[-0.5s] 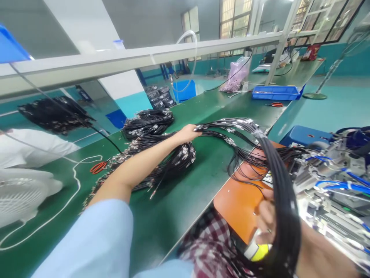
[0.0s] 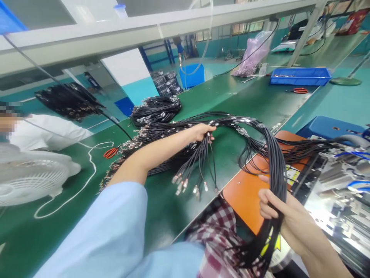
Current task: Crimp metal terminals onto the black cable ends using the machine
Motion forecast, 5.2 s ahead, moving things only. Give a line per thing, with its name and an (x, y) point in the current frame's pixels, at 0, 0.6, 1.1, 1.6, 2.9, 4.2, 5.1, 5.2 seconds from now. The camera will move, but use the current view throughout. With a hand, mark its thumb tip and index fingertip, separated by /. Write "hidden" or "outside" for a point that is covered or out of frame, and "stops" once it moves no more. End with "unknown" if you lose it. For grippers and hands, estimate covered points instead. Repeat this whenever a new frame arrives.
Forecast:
bundle of black cables with white labels: (243, 121) (233, 137) (235, 137) (235, 140) (226, 146) (224, 144) stops
thin bundle of black cables: (243, 134) (243, 134) (243, 134) (243, 134) (245, 128) (249, 121) (255, 126) (255, 125)
large curved pile of black cables: (165, 133) (185, 134) (178, 137) (187, 144) stops
left hand: (217, 129)/(213, 132) (209, 144)/(205, 146) (195, 142)/(189, 146) (214, 150)/(211, 147) (241, 132)/(246, 133) (244, 128)/(246, 127) (251, 132)/(246, 136) (252, 129)/(247, 133)
right hand: (264, 189)/(261, 183) (247, 184)/(248, 179) (254, 186)/(253, 181) (248, 197)/(248, 193) (248, 208)/(242, 195) (258, 127)/(256, 129) (251, 135)/(250, 135) (251, 135)/(250, 135)

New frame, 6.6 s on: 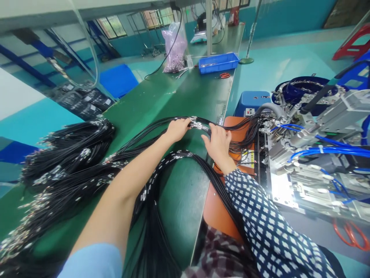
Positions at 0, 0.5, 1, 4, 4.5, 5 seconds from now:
bundle of black cables with white labels: (184, 154) (182, 153) (167, 165) hidden (190, 162) (181, 124)
large curved pile of black cables: (116, 171) (116, 171) (116, 171) (95, 205) (91, 206) (91, 206)
left hand: (190, 126)/(190, 123) (189, 142)/(190, 145) (179, 177)/(182, 176) (139, 203)/(142, 206) (166, 205)/(165, 196) (155, 161)/(151, 155)
right hand: (206, 134)/(209, 125) (211, 188)/(209, 176) (191, 235)/(185, 220) unknown

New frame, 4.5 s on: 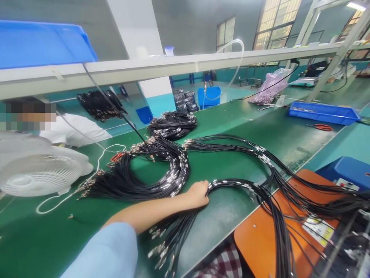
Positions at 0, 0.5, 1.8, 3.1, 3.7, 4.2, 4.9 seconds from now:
bundle of black cables with white labels: (240, 183) (257, 149) (248, 156) (245, 150) (241, 155) (245, 150) (254, 155)
left hand: (207, 197)/(209, 191) (220, 162)/(219, 156) (234, 146)/(233, 142) (246, 200)/(264, 204) (213, 156)/(212, 149) (223, 153)/(221, 148) (272, 198)/(273, 200)

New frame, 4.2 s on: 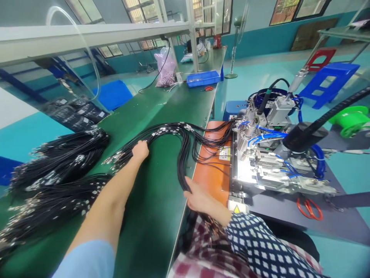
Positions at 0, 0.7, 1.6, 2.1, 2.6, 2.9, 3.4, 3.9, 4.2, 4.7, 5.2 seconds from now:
bundle of black cables with white labels: (172, 130) (174, 132) (185, 137) (180, 136) (177, 136) stops
single black cable: hidden hidden hidden hidden hidden (197, 181) (204, 179) (209, 180) stops
left hand: (152, 147)/(148, 143) (200, 155)/(202, 155) (210, 218)/(213, 218) (205, 209)/(205, 210) unknown

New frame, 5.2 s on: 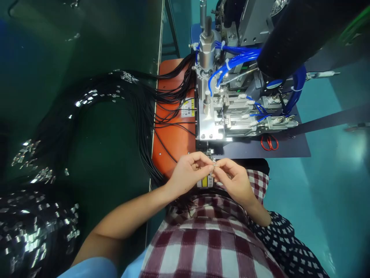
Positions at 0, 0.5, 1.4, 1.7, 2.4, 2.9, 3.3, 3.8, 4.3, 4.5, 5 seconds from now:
single black cable: (164, 147) (163, 148) (164, 148) (164, 147) (164, 148) (164, 148) (164, 148) (164, 148) (163, 154) stops
left hand: (216, 167)/(214, 167) (215, 165)/(212, 165) (215, 166)/(211, 165) (214, 164)/(210, 165) (215, 165)/(210, 166) (214, 165)/(210, 167) (215, 164)/(210, 167) (215, 165)/(211, 167) (205, 155)/(209, 154) (203, 153)/(209, 152) (201, 154)/(210, 150)
right hand: (212, 167)/(214, 172) (221, 163)/(218, 163) (214, 164)/(216, 167) (213, 165)/(215, 167) (214, 164)/(215, 166) (215, 165)/(215, 167) (216, 164)/(215, 164) (215, 163)/(215, 166) (219, 152)/(220, 155) (216, 149)/(218, 154) (214, 150)/(216, 153)

